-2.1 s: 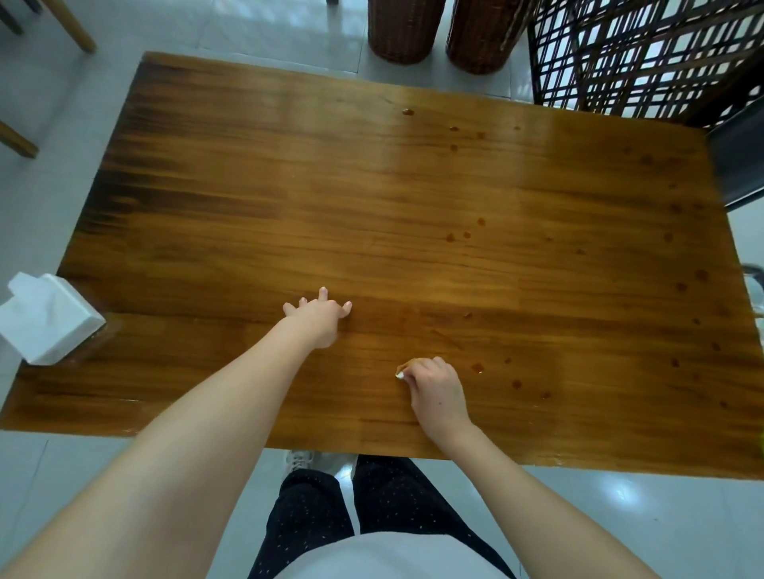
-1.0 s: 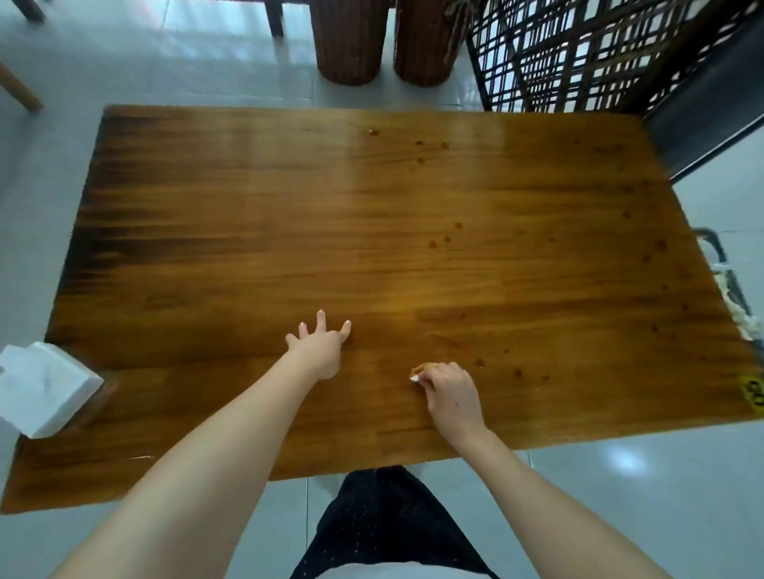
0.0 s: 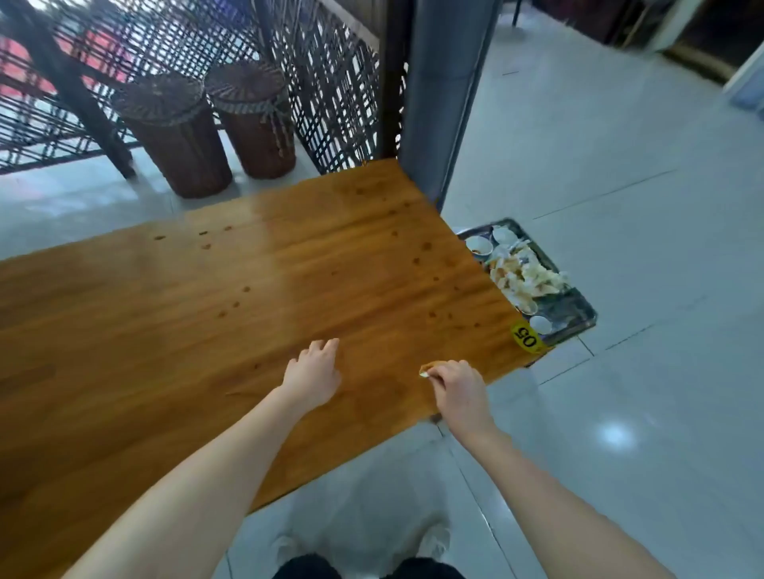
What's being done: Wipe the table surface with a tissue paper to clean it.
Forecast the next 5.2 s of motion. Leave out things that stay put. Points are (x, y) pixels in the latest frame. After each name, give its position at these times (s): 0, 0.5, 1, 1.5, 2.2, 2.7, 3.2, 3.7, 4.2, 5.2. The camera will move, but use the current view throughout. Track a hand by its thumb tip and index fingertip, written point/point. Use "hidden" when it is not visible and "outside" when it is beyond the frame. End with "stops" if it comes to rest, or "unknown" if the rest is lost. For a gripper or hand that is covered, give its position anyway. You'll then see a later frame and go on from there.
stained crumpled tissue: (426, 370) (553, 344) (580, 288) (576, 252) (568, 244) hidden hidden hidden hidden hidden
left hand: (335, 369)/(335, 334) (461, 338)/(457, 312) (513, 274)/(511, 257) (514, 257)/(508, 242) (536, 269)/(515, 252) (491, 318)/(462, 302) (362, 476)/(324, 450) outside outside outside
right hand: (433, 375)/(426, 369) (563, 349)/(554, 346) (587, 290)/(579, 291) (581, 253)/(576, 257) (577, 251)/(565, 253) (535, 273)/(514, 255) (421, 380)/(396, 357) (265, 485)/(238, 463) outside outside

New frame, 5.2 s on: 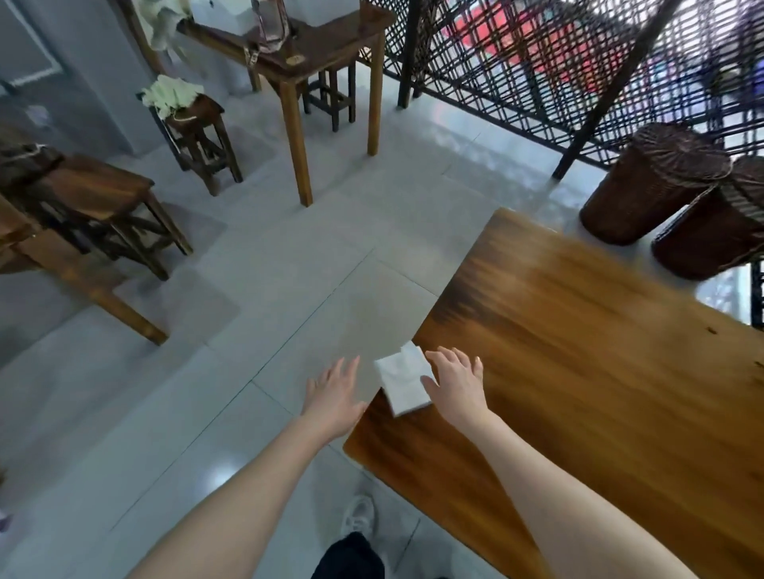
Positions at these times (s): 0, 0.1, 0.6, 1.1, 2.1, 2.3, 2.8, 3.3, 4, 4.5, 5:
white tissue sheet: (408, 359) (408, 359) (410, 360) (420, 364) (479, 366) (530, 346) (556, 442) (638, 494) (579, 482) (571, 474) (579, 502)
left hand: (365, 399)/(353, 351) (368, 400)/(357, 348) (401, 423)/(383, 351) (419, 415)/(392, 354) (425, 414)/(402, 354) (424, 408)/(402, 348) (450, 414)/(448, 353) (494, 444)/(500, 386) (509, 471)/(510, 412) (525, 484)/(523, 427) (549, 491)/(548, 435)
right hand: (423, 371)/(427, 348) (414, 369)/(421, 349) (420, 363)/(422, 370) (430, 367)/(433, 377) (515, 367)/(515, 351) (556, 369)/(560, 347) (594, 460)/(602, 443) (678, 507)/(681, 485) (610, 493)/(610, 476) (570, 491)/(562, 464) (584, 520)/(575, 512)

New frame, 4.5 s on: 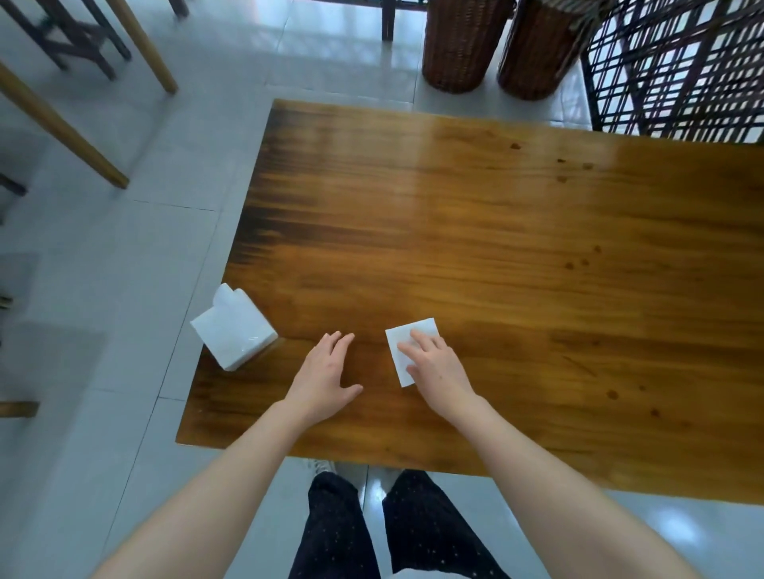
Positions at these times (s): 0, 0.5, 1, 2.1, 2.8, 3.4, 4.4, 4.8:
white tissue sheet: (411, 346) (426, 366) (543, 379) (613, 433) (563, 431) (500, 399) (556, 386) (704, 435)
left hand: (365, 379)/(351, 328) (390, 374)/(378, 322) (402, 388)/(405, 324) (448, 393)/(458, 333) (455, 391)/(465, 330) (457, 383)/(463, 322) (481, 372)/(493, 307) (476, 373)/(484, 306)
right hand: (413, 362)/(401, 342) (431, 380)/(424, 377) (548, 373)/(536, 377) (616, 440)/(603, 438) (565, 439)/(554, 434) (499, 399)/(492, 389) (561, 392)/(553, 378) (715, 440)/(708, 430)

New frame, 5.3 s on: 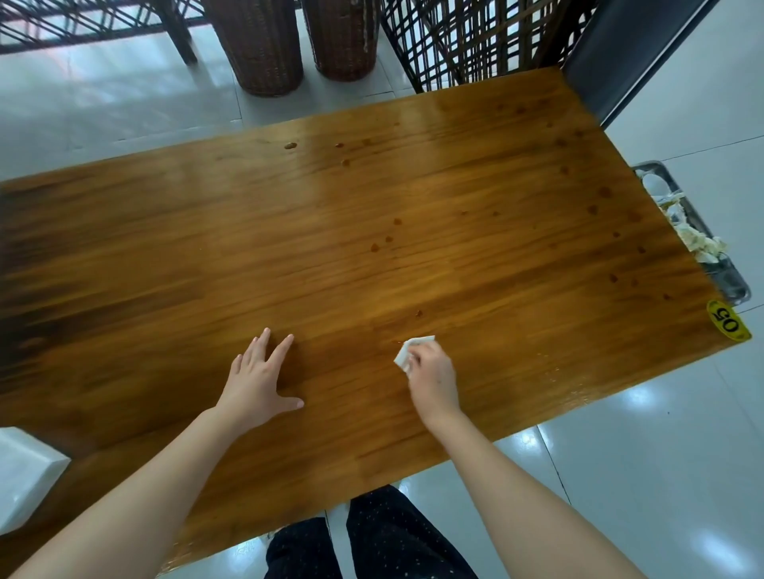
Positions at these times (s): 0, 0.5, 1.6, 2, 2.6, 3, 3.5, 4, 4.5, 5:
white tissue sheet: (409, 351) (423, 342) (303, 372) (418, 320) (337, 332) (408, 304) (290, 314) (294, 270) (287, 311) (288, 312)
left hand: (304, 398)/(287, 328) (291, 402)/(269, 333) (251, 419)/(221, 351) (264, 406)/(239, 339) (279, 386)/(259, 320) (283, 383)/(261, 318) (267, 373)/(246, 309) (245, 355)/(226, 293) (251, 349)/(230, 291) (270, 344)/(238, 292)
right hand: (417, 354)/(408, 349) (428, 343)/(424, 340) (311, 375)/(300, 392) (430, 315)/(422, 312) (339, 335)/(332, 339) (416, 297)/(410, 297) (295, 318)/(286, 323) (303, 274)/(293, 287) (295, 319)/(284, 307) (297, 309)/(284, 302)

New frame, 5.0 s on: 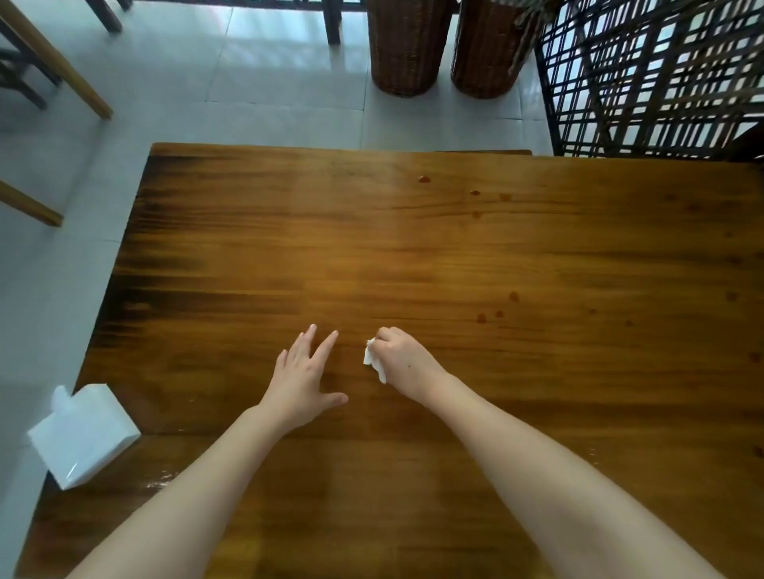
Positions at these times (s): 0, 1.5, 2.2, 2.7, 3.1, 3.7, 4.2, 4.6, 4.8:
white tissue sheet: (374, 359) (520, 301) (514, 289) (471, 308) (459, 224) (506, 192) (411, 178) (427, 182) (415, 190)
left hand: (349, 390)/(333, 324) (406, 359)/(399, 293) (406, 314)/(405, 254) (408, 279)/(409, 222) (392, 276)/(410, 223) stops
right hand: (384, 360)/(372, 348) (531, 299)/(529, 293) (524, 285)/(518, 282) (475, 316)/(471, 305) (467, 224)/(464, 217) (514, 190)/(513, 186) (422, 175)/(417, 177) (433, 185)/(429, 182) (425, 194)/(417, 186)

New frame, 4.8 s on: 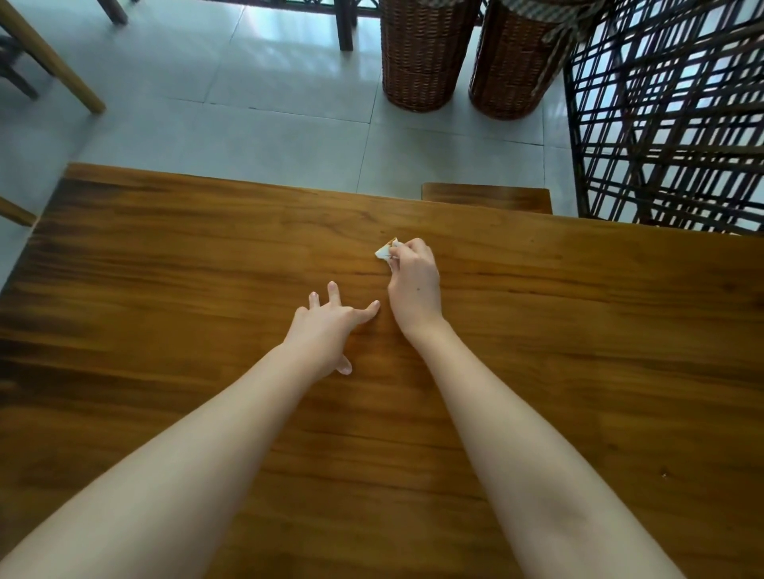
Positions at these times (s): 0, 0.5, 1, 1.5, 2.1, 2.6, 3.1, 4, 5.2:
white tissue sheet: (387, 251) (420, 225) (390, 249) (488, 278) (456, 229) (542, 247) (434, 264) (508, 425) (641, 427)
left hand: (342, 367)/(375, 295) (339, 365)/(375, 294) (337, 366)/(374, 295) (339, 364)/(375, 295) (342, 363)/(377, 292) (345, 363)/(377, 292) (344, 363)/(378, 293) (409, 457)/(433, 386) (508, 544)/(506, 449)
right hand: (399, 257)/(391, 244) (432, 229)/(423, 227) (409, 258)/(397, 248) (496, 285)/(490, 274) (463, 234)/(462, 226) (552, 252)/(555, 245) (444, 270)/(437, 263) (518, 435)/(511, 421) (654, 434)/(648, 420)

